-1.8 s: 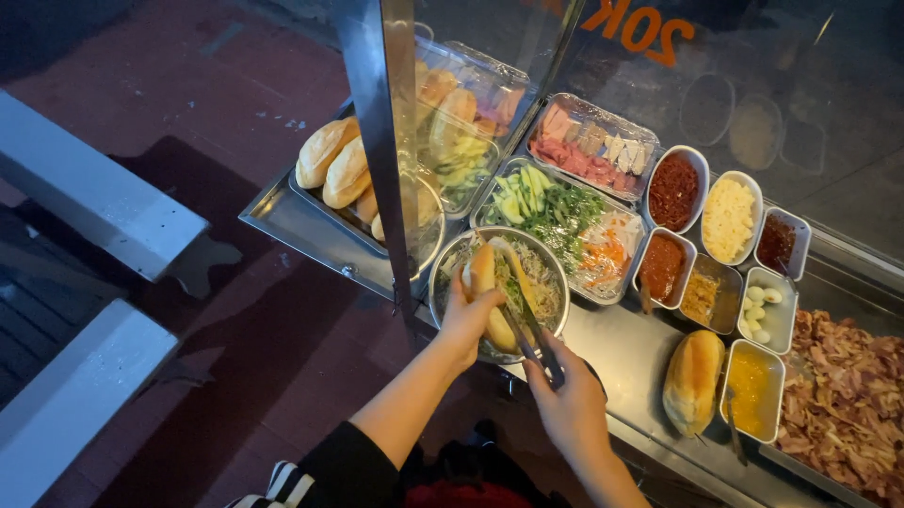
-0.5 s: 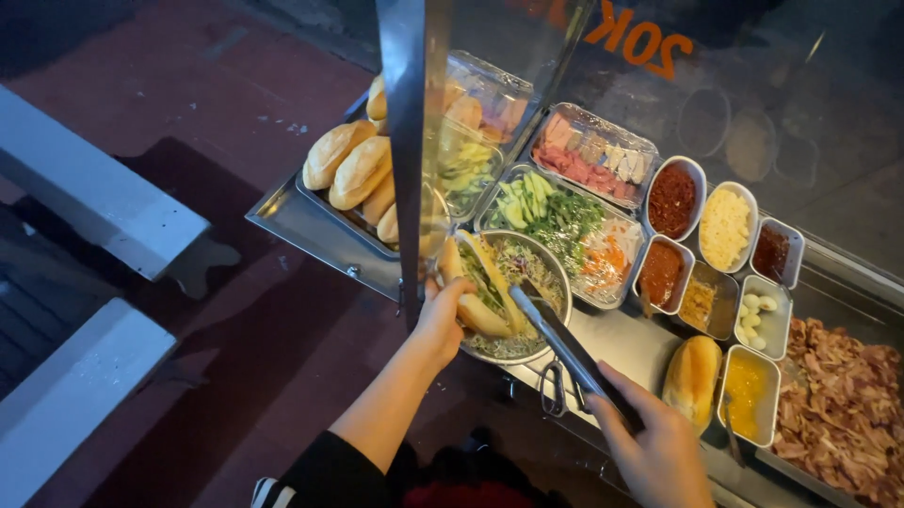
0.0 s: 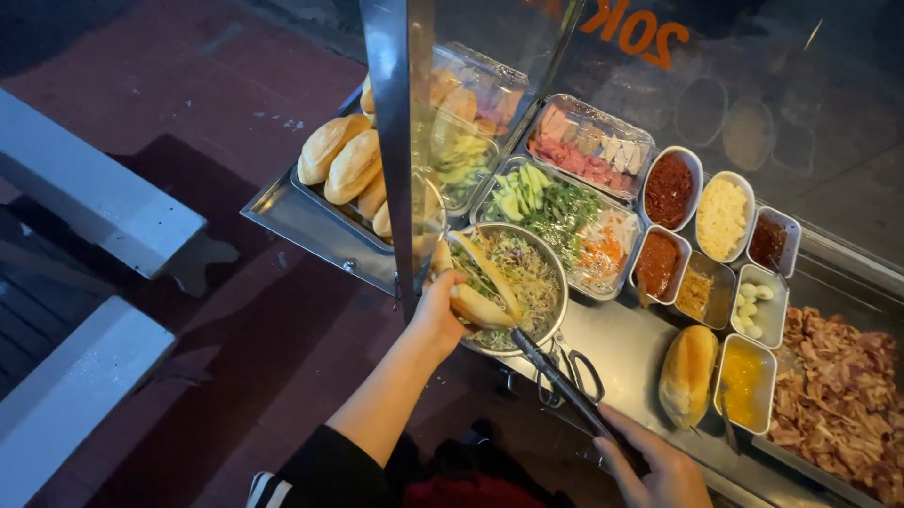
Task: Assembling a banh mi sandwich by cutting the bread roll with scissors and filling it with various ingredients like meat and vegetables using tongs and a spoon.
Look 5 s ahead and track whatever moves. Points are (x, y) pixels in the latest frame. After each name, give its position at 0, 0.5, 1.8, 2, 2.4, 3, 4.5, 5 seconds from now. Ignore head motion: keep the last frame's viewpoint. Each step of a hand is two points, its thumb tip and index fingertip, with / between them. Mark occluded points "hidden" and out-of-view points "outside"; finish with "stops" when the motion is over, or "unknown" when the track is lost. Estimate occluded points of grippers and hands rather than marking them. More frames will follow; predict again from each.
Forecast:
golden bread roll: (473, 282) (493, 294) (498, 359) (551, 361) (672, 371) (658, 359) (646, 356) (646, 356)
golden bread roll: (353, 167) (353, 167) (353, 167) (353, 167) (353, 167) (353, 167) (335, 238) (326, 379)
metal tongs with black handle: (572, 395) (555, 376) (508, 308) stops
black-handled kitchen scissors: (561, 365) (561, 365) (561, 365) (561, 365) (561, 365) (561, 365) (507, 454) outside
left hand: (465, 277)/(451, 282) (487, 303)/(460, 262) (449, 335)/(472, 327) (500, 350)/(493, 324) (510, 365)/(512, 342) (334, 329)/(343, 316) (299, 237)/(304, 225) (270, 371)/(314, 347)
right hand: (600, 445)/(600, 406) (581, 422)/(576, 384) (517, 367)/(521, 334) (511, 413)/(534, 369) (627, 393)/(643, 391) (618, 374)/(650, 419) (535, 483)/(547, 459) outside

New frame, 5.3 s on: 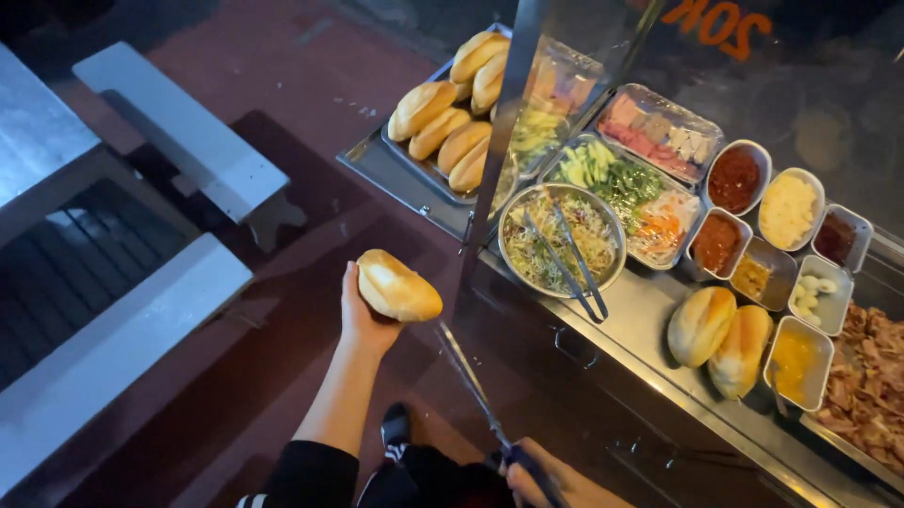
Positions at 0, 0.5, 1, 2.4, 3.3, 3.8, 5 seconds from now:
golden bread roll: (398, 286) (388, 263) (373, 257) (439, 308) (437, 309) (367, 290) (479, 363)
black-handled kitchen scissors: (494, 423) (442, 390) (409, 383) (459, 373) (470, 364) (512, 398) (586, 319)
left hand: (352, 262)/(388, 260) (351, 229)/(384, 234) (335, 220)/(371, 231) (417, 260)/(428, 256) (429, 287)/(433, 257) (345, 249)/(350, 253) (490, 366)/(461, 333)
right hand: (508, 470)/(497, 477) (476, 434)/(469, 452) (451, 429)/(440, 447) (461, 390)/(459, 424) (477, 375)/(458, 419) (504, 417)/(500, 448) (476, 393)/(506, 332)

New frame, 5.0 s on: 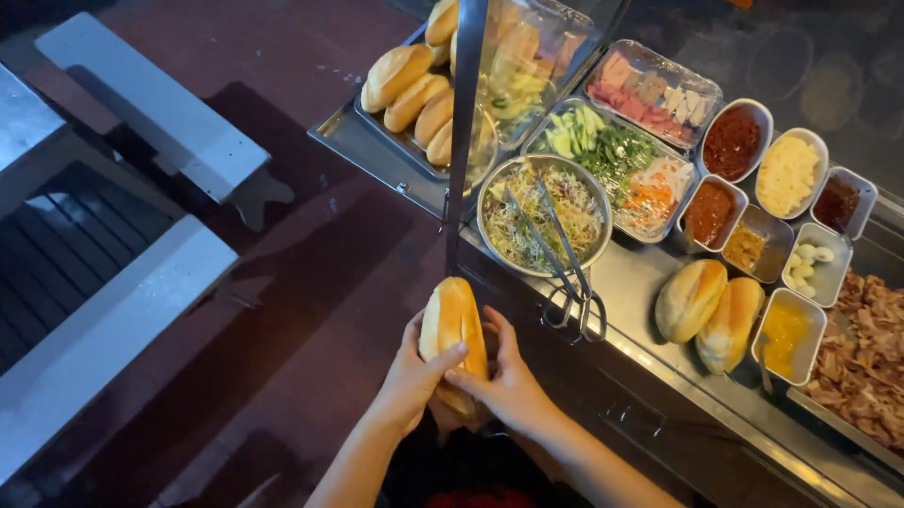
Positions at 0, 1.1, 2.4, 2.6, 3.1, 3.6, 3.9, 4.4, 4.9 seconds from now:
golden bread roll: (455, 343) (429, 293) (451, 285) (442, 282) (423, 279) (422, 285) (424, 290) (428, 289) (432, 290)
metal tongs with black handle: (552, 240) (552, 240) (552, 240) (541, 228) (587, 264) (597, 242) (591, 227) (553, 235) (551, 228)
left hand: (464, 346)/(438, 312) (391, 291)/(409, 269) (438, 279)/(428, 253) (432, 276)/(416, 256) (412, 271)/(396, 257) (408, 275)/(398, 270) (410, 280)/(400, 275) (416, 278)/(406, 274) (419, 280)/(409, 276)
right hand: (452, 373)/(485, 309) (455, 275)/(453, 273) (480, 276)/(484, 236) (536, 258)/(556, 233) (609, 304)/(614, 264) (622, 280)/(621, 253) (601, 264)/(610, 239) (562, 265)/(571, 242) (555, 256)/(570, 235)

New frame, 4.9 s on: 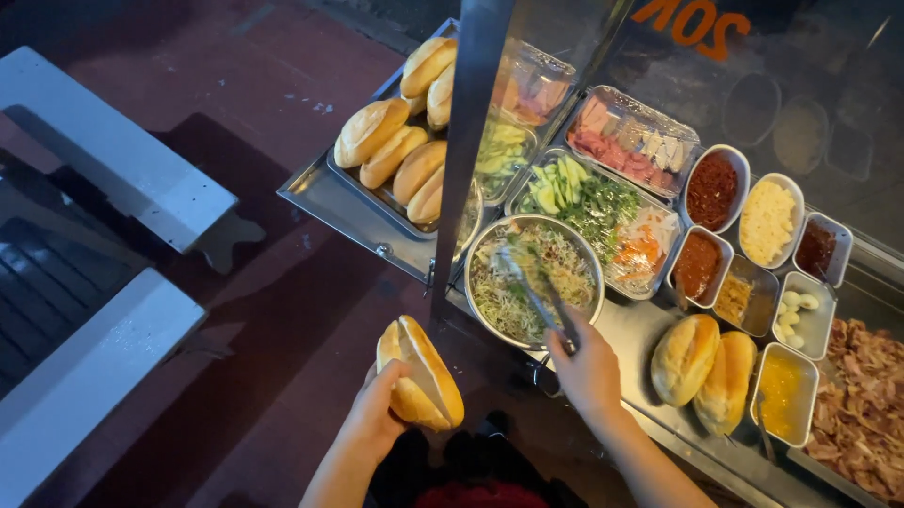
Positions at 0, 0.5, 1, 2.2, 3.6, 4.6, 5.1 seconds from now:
golden bread roll: (420, 374) (418, 371) (426, 371) (455, 359) (530, 277) (518, 269) (514, 285)
metal tongs with black handle: (542, 298) (570, 293) (554, 300) (558, 298) (582, 309) (579, 311) (588, 301)
left hand: (406, 369)/(393, 355) (405, 363)/(395, 351) (416, 363)/(403, 348) (447, 349)/(448, 328) (521, 293)/(500, 242) (526, 275)/(492, 237) (512, 293)/(497, 266)
right hand: (549, 332)/(562, 304) (575, 333)/(593, 309) (564, 340)/(576, 313) (563, 333)/(571, 308) (584, 341)/(597, 309) (592, 360)/(602, 322) (596, 349)/(604, 314)

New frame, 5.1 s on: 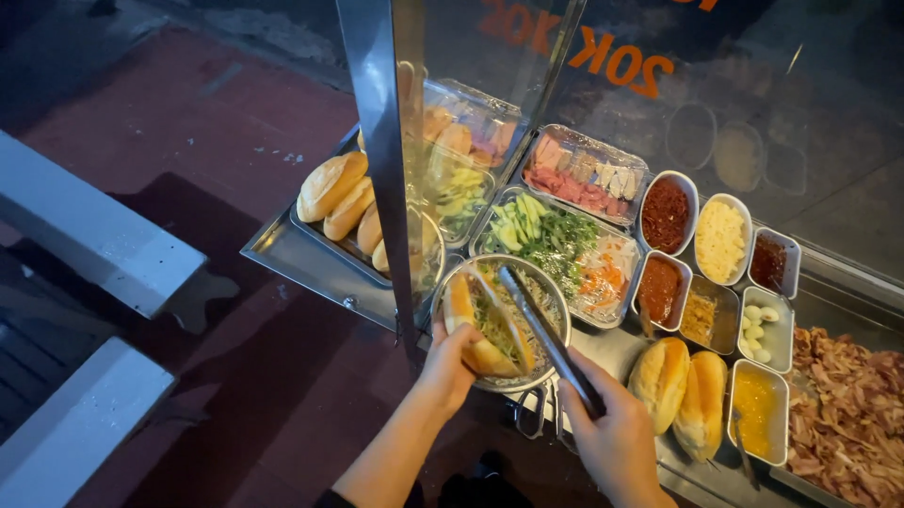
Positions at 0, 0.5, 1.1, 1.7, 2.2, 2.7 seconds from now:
golden bread roll: (486, 325) (479, 352) (515, 394) (600, 366) (615, 363) (615, 362)
metal tongs with black handle: (549, 340) (528, 330) (512, 344) stops
left hand: (478, 336)/(463, 309) (465, 355)/(461, 340) (518, 398)/(490, 357) (395, 411)/(393, 394) (347, 349)/(347, 337) (343, 217)/(306, 200)
right hand: (562, 388)/(568, 350) (539, 368)/(554, 332) (504, 440)/(538, 390) (587, 375)/(612, 384) (567, 388)/(628, 404) unknown

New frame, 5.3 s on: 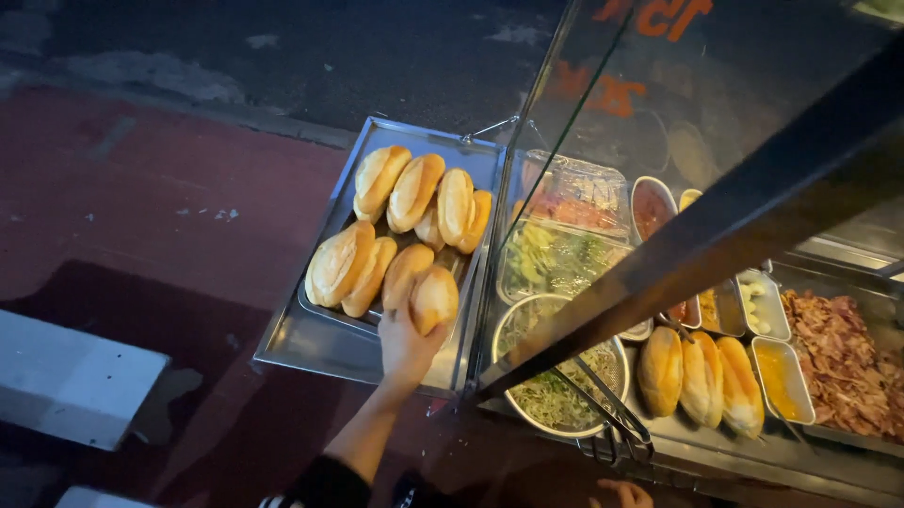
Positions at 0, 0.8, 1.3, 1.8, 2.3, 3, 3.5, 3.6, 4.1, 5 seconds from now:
golden bread roll: (434, 299) outside outside (447, 502) outside outside outside outside outside outside
black-handled kitchen scissors: (612, 440) (604, 423) outside outside outside outside outside outside outside outside
left hand: (445, 324)/(406, 292) outside/(407, 497) outside outside/(423, 488) outside/(376, 494) outside/(443, 493) outside outside outside outside
right hand: (593, 499)/(602, 477) (591, 443)/(614, 415) outside outside outside outside outside outside outside outside

